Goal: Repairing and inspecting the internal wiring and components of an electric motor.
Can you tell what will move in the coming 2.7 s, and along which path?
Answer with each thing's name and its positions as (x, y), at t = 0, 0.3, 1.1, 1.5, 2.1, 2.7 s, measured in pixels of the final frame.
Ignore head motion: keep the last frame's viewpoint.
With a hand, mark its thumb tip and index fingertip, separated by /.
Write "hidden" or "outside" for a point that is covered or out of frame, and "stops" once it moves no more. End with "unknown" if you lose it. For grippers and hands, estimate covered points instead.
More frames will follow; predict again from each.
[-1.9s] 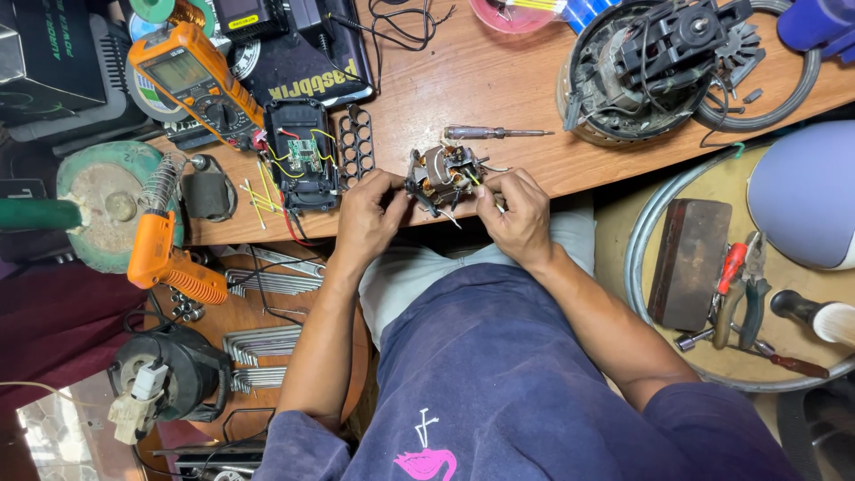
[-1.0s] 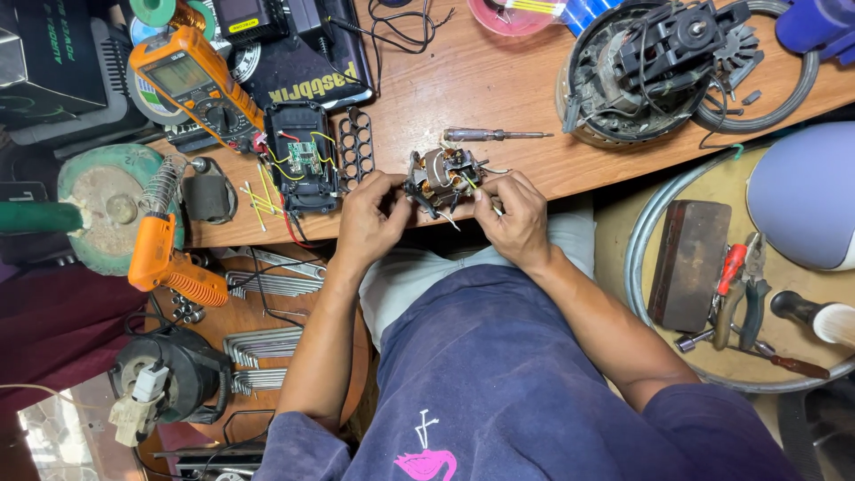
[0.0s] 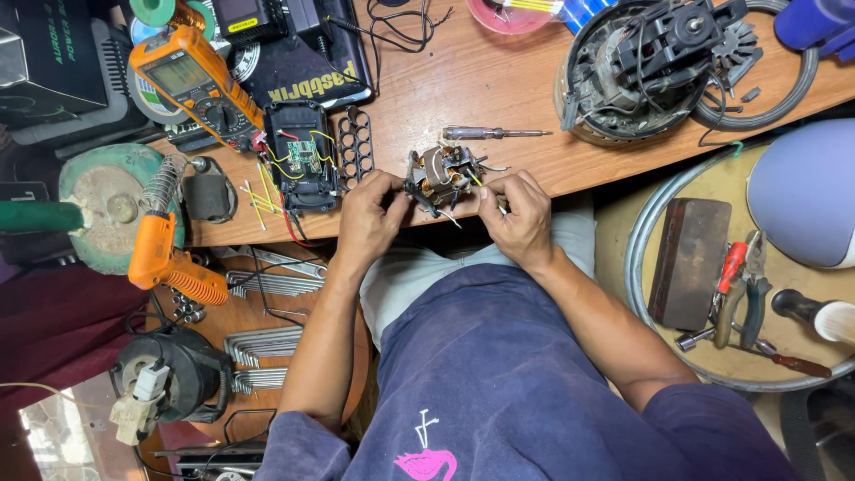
yellow cotton swab: (477, 183) (476, 181) (477, 181) (482, 188) (515, 208) (497, 270)
left hand: (408, 194)/(405, 192) (409, 194)/(405, 192) (409, 195)/(402, 196) (407, 195)/(403, 194) (488, 253)/(477, 229) (471, 261)/(468, 256)
right hand: (482, 187)/(485, 192) (481, 185)/(483, 191) (483, 184)/(484, 191) (494, 191)/(490, 201) (520, 204)/(505, 212) (501, 268)/(498, 261)

